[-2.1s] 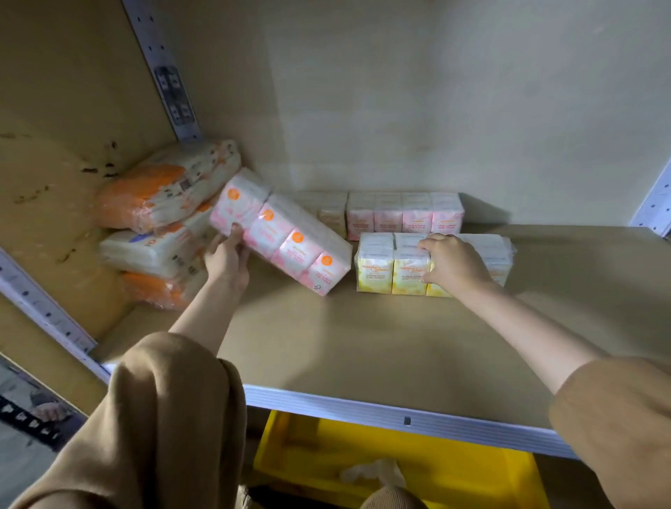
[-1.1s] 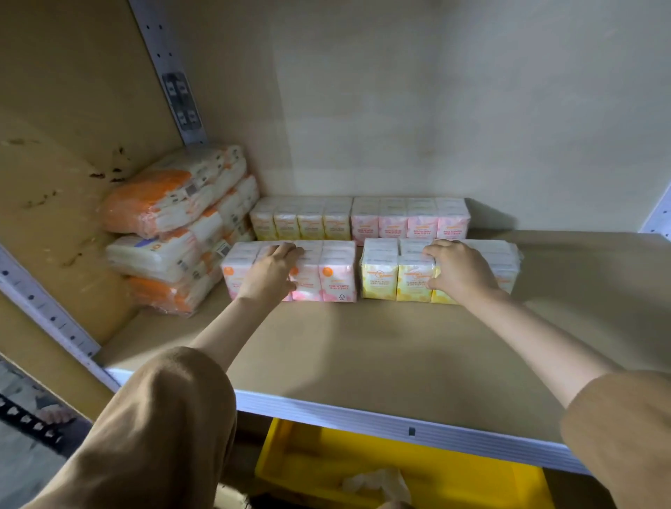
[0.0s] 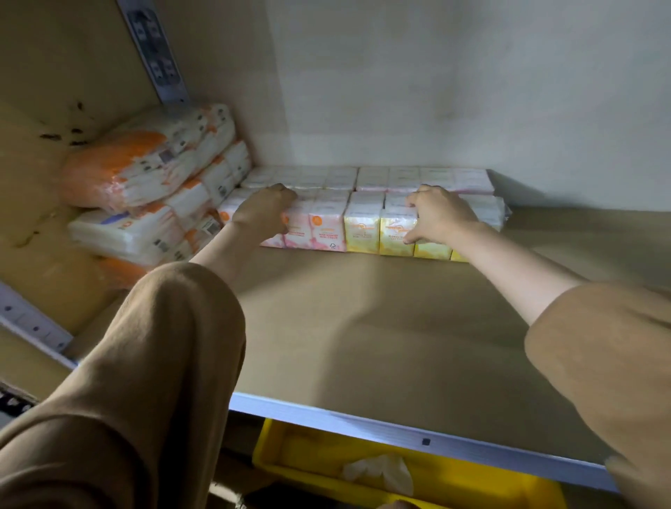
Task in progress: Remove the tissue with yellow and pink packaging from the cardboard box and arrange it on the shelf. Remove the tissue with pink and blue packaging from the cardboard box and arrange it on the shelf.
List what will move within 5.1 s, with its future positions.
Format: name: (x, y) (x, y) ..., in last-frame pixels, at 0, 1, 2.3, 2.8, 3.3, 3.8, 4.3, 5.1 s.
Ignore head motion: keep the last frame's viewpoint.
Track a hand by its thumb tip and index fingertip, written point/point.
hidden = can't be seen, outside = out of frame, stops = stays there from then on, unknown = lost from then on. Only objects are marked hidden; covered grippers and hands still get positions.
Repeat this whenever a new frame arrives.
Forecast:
yellow tissue multipack: (423, 224) (409, 209) stops
pink tissue multipack: hidden outside outside outside outside outside outside (258, 371)
blue tissue multipack with orange dots: hidden outside hidden outside outside outside (434, 355) (525, 348)
left hand: (282, 225)/(292, 192) outside outside outside outside outside (104, 407)/(70, 293) (277, 364)/(276, 288)
right hand: (409, 238)/(416, 207) outside unknown

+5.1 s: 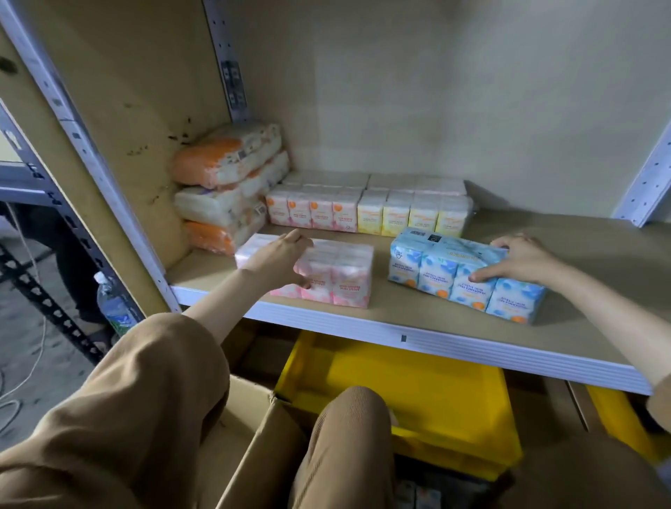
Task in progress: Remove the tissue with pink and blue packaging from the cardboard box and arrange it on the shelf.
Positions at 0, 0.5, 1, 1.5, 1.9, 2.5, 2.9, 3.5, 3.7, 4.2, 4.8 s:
pink tissue multipack: (306, 270) (306, 261) (306, 261) (306, 260) (305, 260) (303, 257) (305, 252) (302, 229) stops
blue tissue multipack with orange dots: (467, 275) (467, 275) (470, 273) (490, 220) (520, 256) (498, 273) (456, 256) (415, 232) (414, 231) (415, 231) (412, 249)
left hand: (311, 284)/(312, 240) (315, 273)/(313, 234) (314, 272)/(311, 234) (315, 271)/(311, 233) (315, 273)/(311, 236) (316, 276)/(312, 234) (304, 267)/(310, 228) (301, 242)/(307, 208) (301, 241)/(307, 206) (301, 230)/(305, 201) (213, 334)/(219, 312)
right hand: (466, 283)/(481, 265) (443, 271)/(450, 231) (407, 264)/(391, 252) (517, 167)/(534, 164) (583, 255)/(608, 262) (497, 285)/(504, 249) (455, 268)/(453, 238) (423, 244)/(414, 223) (419, 242)/(413, 220) (403, 242)/(413, 225) (268, 324)/(268, 311)

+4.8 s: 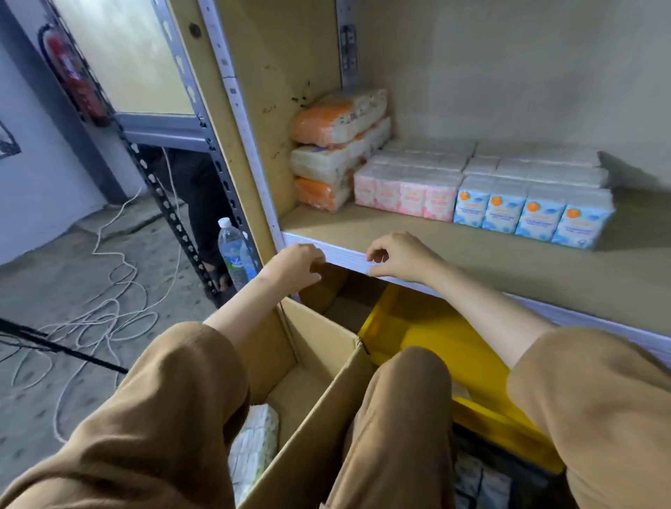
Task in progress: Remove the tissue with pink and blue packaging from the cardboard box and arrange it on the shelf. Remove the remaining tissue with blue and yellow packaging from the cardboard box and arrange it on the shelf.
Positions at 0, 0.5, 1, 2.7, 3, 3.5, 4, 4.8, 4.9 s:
light blue tissue multipack: (252, 449) (252, 449) (252, 449) (251, 448) (237, 447) (188, 432) (204, 315) (384, 224) (387, 223)
yellow tissue multipack: hidden hidden (260, 474) (294, 463) (295, 418) (300, 346) (380, 266) (568, 251) (570, 249)
left hand: (318, 272)/(323, 256) (228, 379)/(227, 363) (219, 440)/(216, 424) (258, 463)/(231, 449) (245, 451)/(225, 441) (205, 414)/(185, 407) (218, 311)/(203, 289) (387, 227)/(398, 183) (389, 224)/(401, 184)
right hand: (369, 269)/(368, 260) (269, 360)/(267, 347) (262, 403)/(259, 392) (299, 435)/(301, 430) (300, 408)/(300, 390) (292, 354)/(300, 322) (374, 269)/(403, 256) (563, 256)/(582, 229) (565, 260)/(584, 234)

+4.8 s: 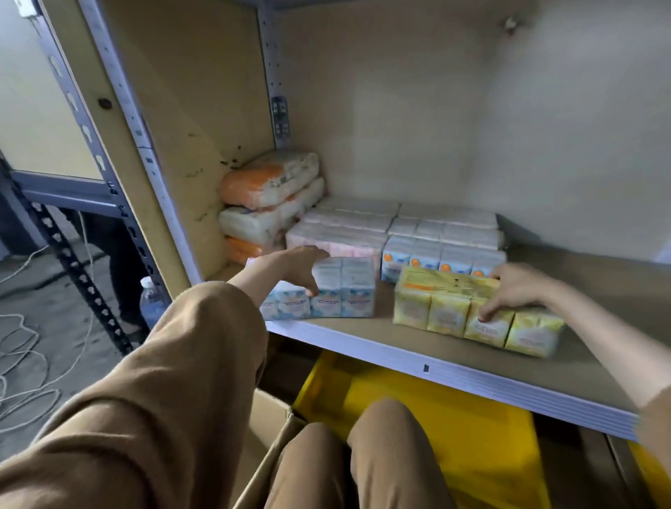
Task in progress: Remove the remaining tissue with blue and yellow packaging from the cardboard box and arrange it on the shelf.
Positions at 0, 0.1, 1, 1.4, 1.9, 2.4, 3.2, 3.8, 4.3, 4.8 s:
light blue tissue multipack: (313, 288) (317, 286) (312, 285) (312, 286) (312, 285) (313, 280) (316, 267) stops
yellow tissue multipack: (477, 312) (478, 310) (464, 286) (479, 265) (470, 302) (470, 301) (435, 290) stops
left hand: (316, 292)/(326, 247) (318, 288)/(330, 247) (328, 289)/(328, 255) (327, 289)/(328, 256) (327, 291)/(327, 257) (314, 294)/(316, 256) (313, 277)/(316, 244) (319, 277)/(318, 244) (345, 235)/(340, 242) (338, 233)/(335, 236)
right hand: (473, 318)/(487, 290) (474, 322)/(489, 294) (418, 247)/(418, 225) (526, 236)/(545, 235) (525, 309)/(549, 295) (453, 308)/(453, 278) (420, 292)/(417, 264) (408, 288)/(418, 268) (437, 256)/(446, 254) (427, 253)/(435, 249)

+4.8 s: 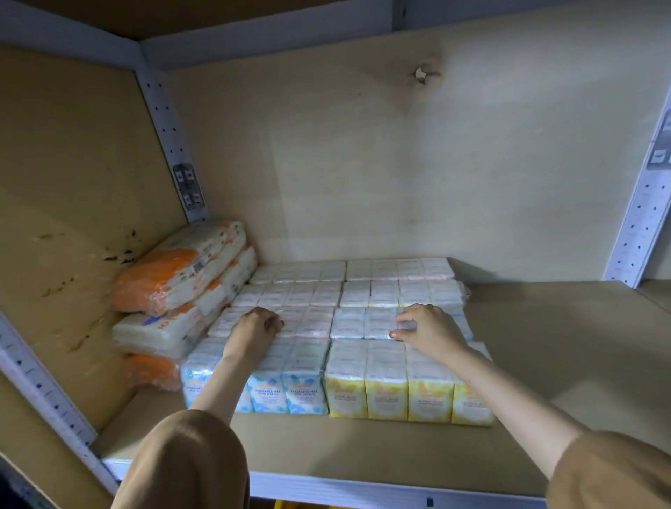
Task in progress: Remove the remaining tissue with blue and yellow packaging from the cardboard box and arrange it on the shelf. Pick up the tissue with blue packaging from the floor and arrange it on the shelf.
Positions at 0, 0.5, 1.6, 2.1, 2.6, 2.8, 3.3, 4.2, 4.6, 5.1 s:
small blue tissue packet: hidden hidden outside outside outside outside outside outside outside (562, 431)
small blue tissue packet: hidden hidden outside outside outside outside outside outside outside (638, 451)
left hand: (279, 319)/(277, 321) (293, 347)/(295, 344) outside outside outside outside outside outside outside (577, 451)/(545, 443)
right hand: (390, 328)/(397, 318) (404, 347)/(404, 340) outside outside outside outside outside outside outside (668, 461)/(670, 469)

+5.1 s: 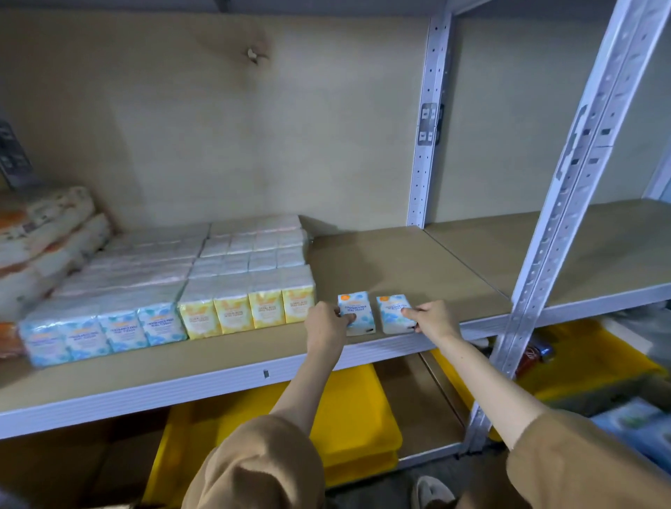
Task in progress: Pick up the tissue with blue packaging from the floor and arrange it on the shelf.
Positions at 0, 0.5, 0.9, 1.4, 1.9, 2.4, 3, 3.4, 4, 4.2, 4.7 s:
small blue tissue packet: (356, 313) (359, 307) (351, 290) stops
small blue tissue packet: (395, 314) (387, 305) (372, 287) stops
small blue tissue packet: outside outside outside outside outside outside outside outside (352, 449) (355, 415) (359, 327)
small blue tissue packet: outside outside outside outside outside outside outside outside (385, 450) (391, 418) (396, 320)
left hand: (354, 315)/(342, 318) (359, 316)/(360, 299) (351, 298)/(352, 284) (353, 299)/(357, 285) (360, 435)/(359, 414) outside outside outside (348, 447)/(334, 438) (351, 414)/(336, 402) (352, 324)/(342, 326)
right hand: (401, 310)/(407, 317) (388, 313)/(384, 295) (373, 296)/(369, 281) (375, 298)/(371, 284) (372, 424)/(366, 406) outside outside outside (388, 452)/(398, 442) (396, 415)/(404, 405) (400, 318)/(404, 312)

